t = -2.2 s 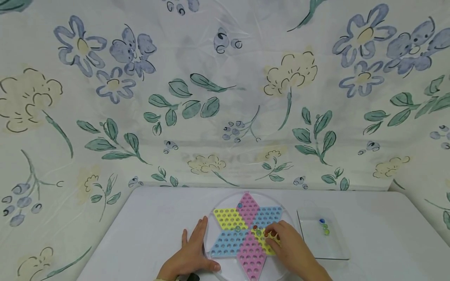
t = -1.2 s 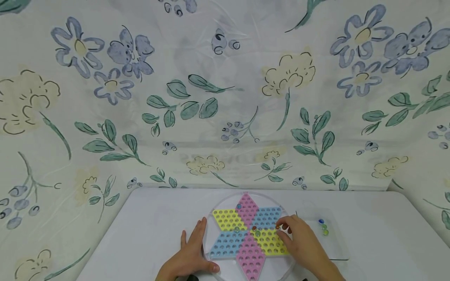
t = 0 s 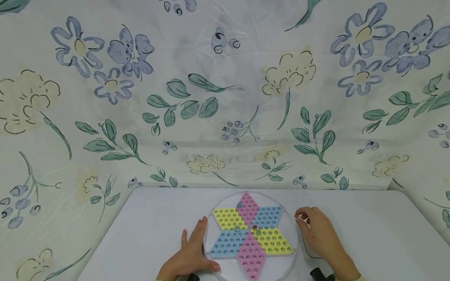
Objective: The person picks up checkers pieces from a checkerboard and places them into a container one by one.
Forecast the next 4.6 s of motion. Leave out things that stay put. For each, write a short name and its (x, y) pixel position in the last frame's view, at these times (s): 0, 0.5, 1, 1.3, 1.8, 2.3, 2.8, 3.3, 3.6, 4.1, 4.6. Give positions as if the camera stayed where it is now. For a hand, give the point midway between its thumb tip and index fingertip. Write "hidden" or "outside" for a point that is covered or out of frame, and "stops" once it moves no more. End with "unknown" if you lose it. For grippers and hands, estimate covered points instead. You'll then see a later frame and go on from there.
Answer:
red glass marble: (296, 216) (299, 216) (301, 218) hidden hidden hidden (317, 220) stops
right hand: (283, 216) (286, 216) (288, 218) (288, 217) (285, 217) (280, 218) (273, 221) (262, 227) (255, 230) (249, 226) (243, 229)

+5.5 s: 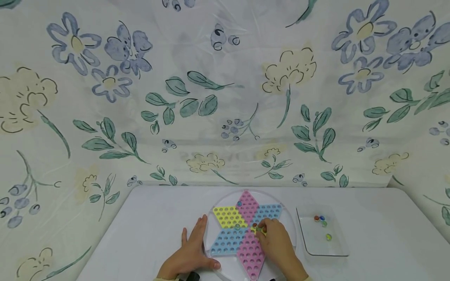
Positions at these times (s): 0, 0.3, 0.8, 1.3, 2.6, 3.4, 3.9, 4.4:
green glass marble: (259, 229) (260, 228) (262, 227) (267, 225) (285, 215) (297, 212) (300, 212) (301, 214)
right hand: (245, 229) (246, 228) (249, 226) (254, 224) (272, 213) (284, 211) (289, 211) (289, 213)

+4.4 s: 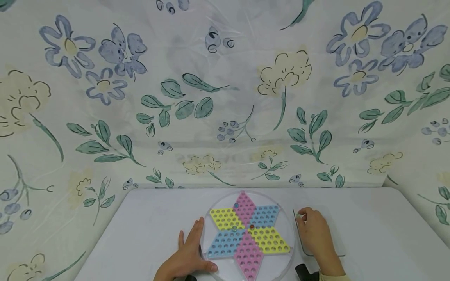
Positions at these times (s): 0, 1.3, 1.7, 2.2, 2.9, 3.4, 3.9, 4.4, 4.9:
green glass marble: (298, 215) (321, 228) stops
right hand: (286, 215) (267, 218) (256, 218) (246, 218) (237, 221) (235, 225) (237, 227) stops

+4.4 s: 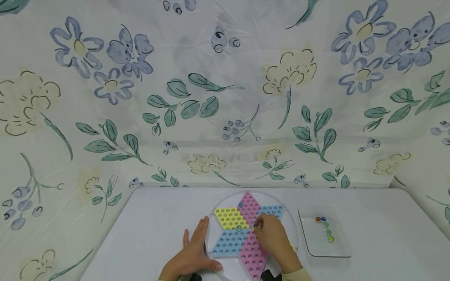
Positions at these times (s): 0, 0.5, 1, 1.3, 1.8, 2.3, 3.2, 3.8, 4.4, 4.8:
red glass marble: (256, 226) (258, 224) (263, 221) (268, 221) (276, 218) (286, 214) (295, 213) (301, 213) (303, 216) (309, 219)
right hand: (243, 225) (245, 223) (251, 220) (255, 220) (264, 217) (273, 213) (282, 212) (289, 211) (291, 214) (291, 214)

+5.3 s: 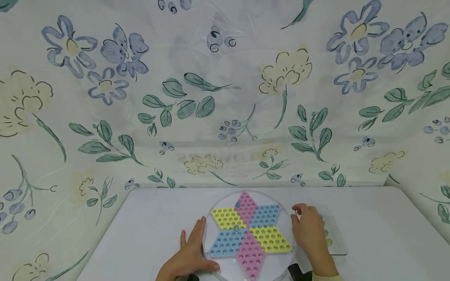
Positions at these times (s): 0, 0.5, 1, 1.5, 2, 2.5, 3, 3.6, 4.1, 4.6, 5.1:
red glass marble: (313, 222) (321, 227) stops
pale blue glass marble: (236, 228) (236, 228) (236, 228) (236, 228) (236, 228) (236, 227) (237, 226) (237, 226) (239, 224) (243, 221) (251, 219)
right hand: (281, 211) (269, 213) (253, 214) (242, 215) (232, 217) (225, 221) (224, 224) (224, 226) (225, 223) (230, 220) (238, 218)

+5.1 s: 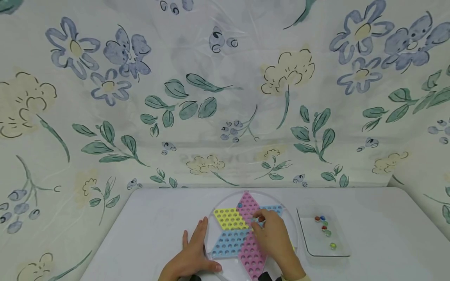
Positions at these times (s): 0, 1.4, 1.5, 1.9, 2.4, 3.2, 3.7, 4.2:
pale blue glass marble: (253, 219) (282, 209) (285, 208) (291, 209) (297, 209) (302, 211) (311, 217) (321, 224)
right hand: (240, 218) (270, 207) (272, 207) (278, 207) (285, 207) (289, 208) (284, 207) (273, 208)

